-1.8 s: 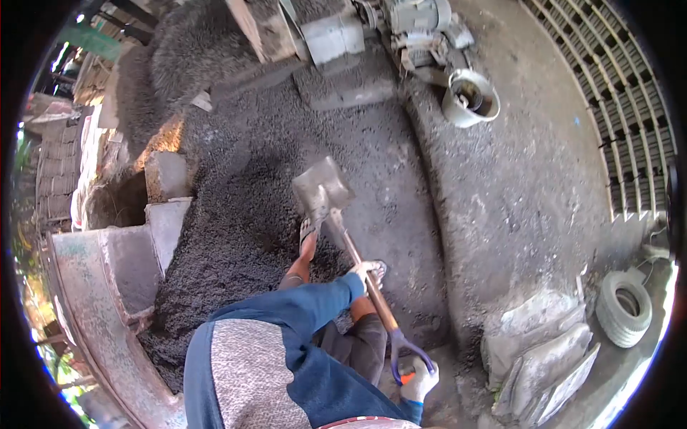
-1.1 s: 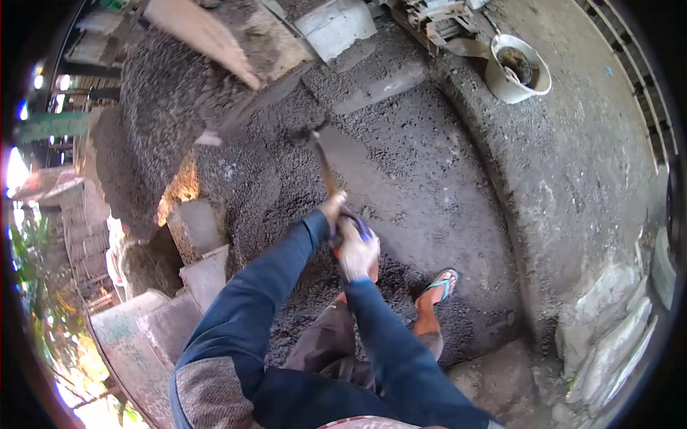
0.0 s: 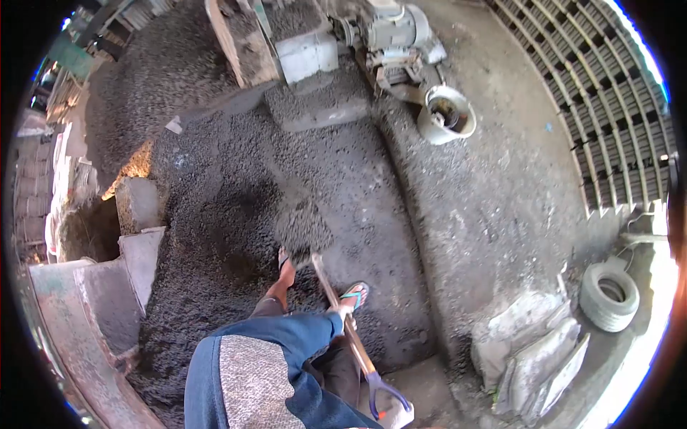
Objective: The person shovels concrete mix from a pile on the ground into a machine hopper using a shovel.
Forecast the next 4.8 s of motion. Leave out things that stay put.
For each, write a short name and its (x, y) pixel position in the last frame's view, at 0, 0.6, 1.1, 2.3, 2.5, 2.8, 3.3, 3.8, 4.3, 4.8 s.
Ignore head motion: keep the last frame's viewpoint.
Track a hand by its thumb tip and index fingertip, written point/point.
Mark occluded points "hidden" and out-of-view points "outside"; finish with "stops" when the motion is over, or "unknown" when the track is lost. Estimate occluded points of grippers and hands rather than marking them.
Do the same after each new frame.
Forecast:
shovel with wooden shaft and purple handle: (337, 306) (299, 302) (280, 299) (212, 157) (238, 143) (231, 166) (264, 258) (270, 243) (240, 198) (267, 207)
left hand: (353, 307)/(351, 311) (332, 313)/(335, 317) (278, 254)/(280, 256) (211, 145)/(214, 152) (216, 138)/(217, 144) (249, 161)/(249, 166) (288, 244)/(291, 246) (277, 250)/(284, 262) (241, 216)/(241, 231) (266, 226)/(268, 239)
right hand: (396, 400)/(396, 399) (448, 378)/(449, 377) (395, 384)/(398, 379) (250, 170)/(246, 152) (248, 145)/(250, 143) (265, 223)/(266, 206) (332, 342)/(333, 333) (292, 316)/(292, 311) (230, 252)/(232, 249) (288, 275)/(288, 273)

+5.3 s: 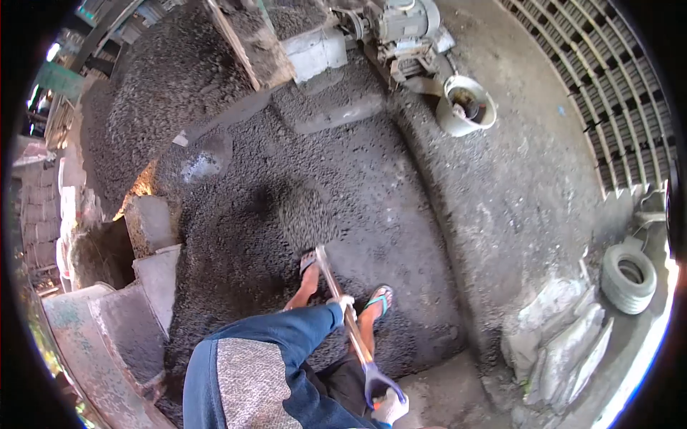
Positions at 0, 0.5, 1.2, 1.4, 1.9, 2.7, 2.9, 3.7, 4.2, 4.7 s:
shovel with wooden shaft and purple handle: (339, 298) (306, 278) (376, 295) (325, 228) (294, 184) (353, 296) (380, 337) (320, 321) (276, 252) (159, 131)
left hand: (353, 299)/(351, 303) (357, 319)/(358, 326) (388, 286)/(387, 293) (336, 226)/(339, 240) (230, 310)/(231, 314) (367, 296)/(367, 300) (398, 332)/(396, 334) (306, 320)/(314, 330) (236, 252)/(253, 270) (140, 79)/(146, 85)
right hand: (391, 391)/(391, 390) (445, 380)/(439, 378) (426, 371)/(428, 371) (373, 289)/(373, 291) (323, 230)/(323, 230) (414, 386)/(413, 386) (462, 415)/(460, 416) (481, 391)/(491, 364) (532, 394)/(533, 388) (421, 400)/(423, 388)

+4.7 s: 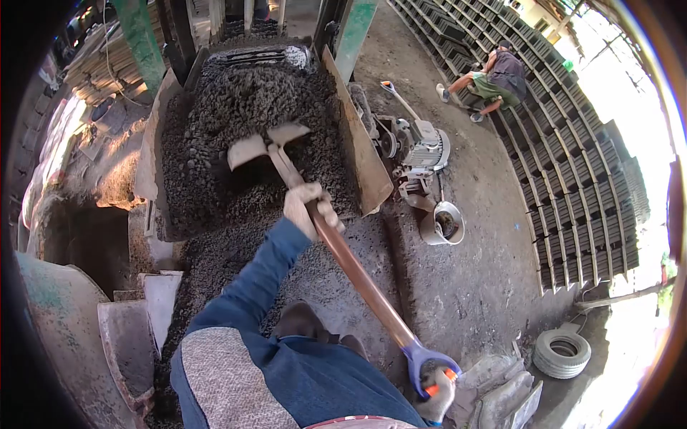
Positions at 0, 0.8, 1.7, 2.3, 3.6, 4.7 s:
shovel with wooden shaft and purple handle: (331, 238) (375, 321) (338, 239) (430, 354) (328, 324) (336, 388)
left hand: (318, 188)/(323, 197) (400, 338)/(399, 344) (314, 141)/(317, 147) (397, 354)/(449, 343) (324, 330)/(331, 330) (301, 391)/(309, 389)
right hand: (438, 377)/(437, 372) (437, 422)/(436, 421) (410, 367)/(407, 357) unknown

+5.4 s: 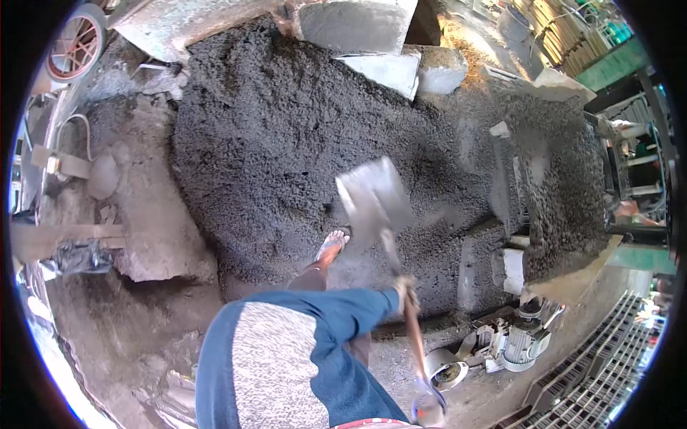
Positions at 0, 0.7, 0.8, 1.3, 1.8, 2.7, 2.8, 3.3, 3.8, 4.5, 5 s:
shovel with wooden shaft and purple handle: (403, 290) (320, 223) (314, 235) (334, 262) (555, 334) (410, 320) (410, 299) (306, 222) (319, 279) (511, 350) (407, 346)
left hand: (414, 278)/(411, 287) (320, 198)/(318, 204) (316, 214)/(314, 220) (349, 249)/(346, 256) (574, 304)/(569, 308) (423, 312)/(423, 314) (419, 283)/(419, 285) (308, 199)/(306, 204) (336, 270)/(333, 276) (534, 331)/(527, 333) (417, 279)/(412, 290)
right hand: (426, 387)/(427, 385) (389, 312)/(390, 311) (379, 329)/(383, 327) (342, 380)/(343, 378) outside (413, 402)/(411, 402) (433, 365)/(434, 365) (373, 311)/(373, 310) (333, 392)/(334, 390) (384, 412)/(391, 418) outside

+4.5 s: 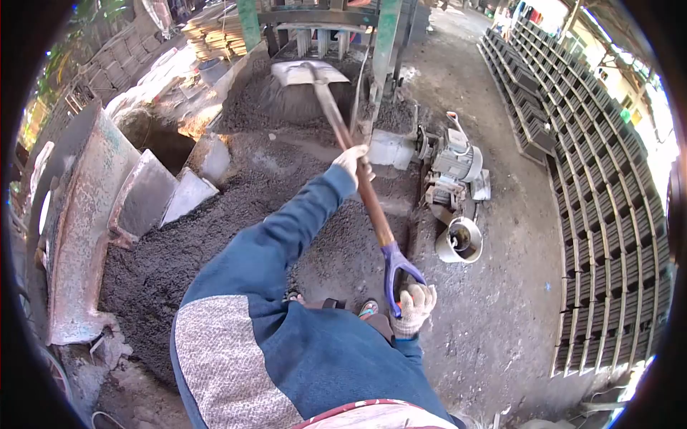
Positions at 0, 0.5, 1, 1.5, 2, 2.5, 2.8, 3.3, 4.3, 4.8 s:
shovel with wooden shaft and purple handle: (357, 169) (336, 260) (319, 211) (270, 168) (308, 193) (308, 179) (333, 217) (364, 294) (354, 237) (342, 265)
left hand: (363, 147)/(362, 154) (296, 237)/(301, 243) (318, 203)/(319, 205) (266, 153)/(268, 156) (319, 194)/(319, 200) (313, 171)/(310, 177) (342, 219)/(341, 224) (373, 304)/(372, 308) (358, 237)/(354, 241) (344, 278)/(341, 284)
right hand: (401, 298)/(407, 292) (460, 273)/(465, 264) (397, 240)/(400, 233) (283, 171)/(284, 169) (350, 222)/(348, 225) (330, 189)/(328, 194) (359, 229)/(360, 229) (399, 362)/(408, 361) (364, 273)/(368, 275) (338, 308)/(341, 308)

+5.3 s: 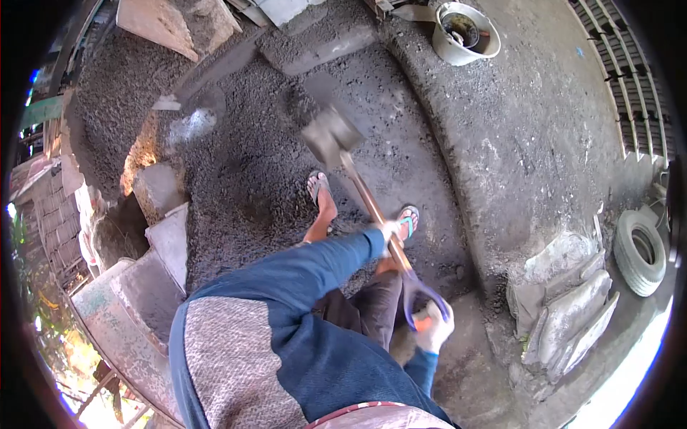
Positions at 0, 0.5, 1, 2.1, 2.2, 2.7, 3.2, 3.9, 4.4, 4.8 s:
shovel with wooden shaft and purple handle: (377, 218) (364, 208) (271, 122) (365, 225) (369, 239) (283, 241) (188, 259) (194, 192) (90, 114) (139, 152)
left hand: (399, 225)/(398, 230) (383, 215)/(382, 222) (252, 204)/(258, 214) (383, 219)/(387, 226) (384, 226)/(392, 235) (267, 239)/(275, 240) (143, 291)/(144, 283) (137, 165)/(141, 175) (96, 73)/(98, 78) (98, 134)/(98, 142)
right hand: (431, 309)/(435, 301) (413, 283)/(414, 278) (291, 171)/(297, 171) (442, 306)/(443, 304) (474, 327)/(474, 325) (490, 319)/(490, 312) (453, 290)/(454, 265) (516, 364)/(508, 366) (267, 317)/(266, 318) (413, 327)/(408, 322)

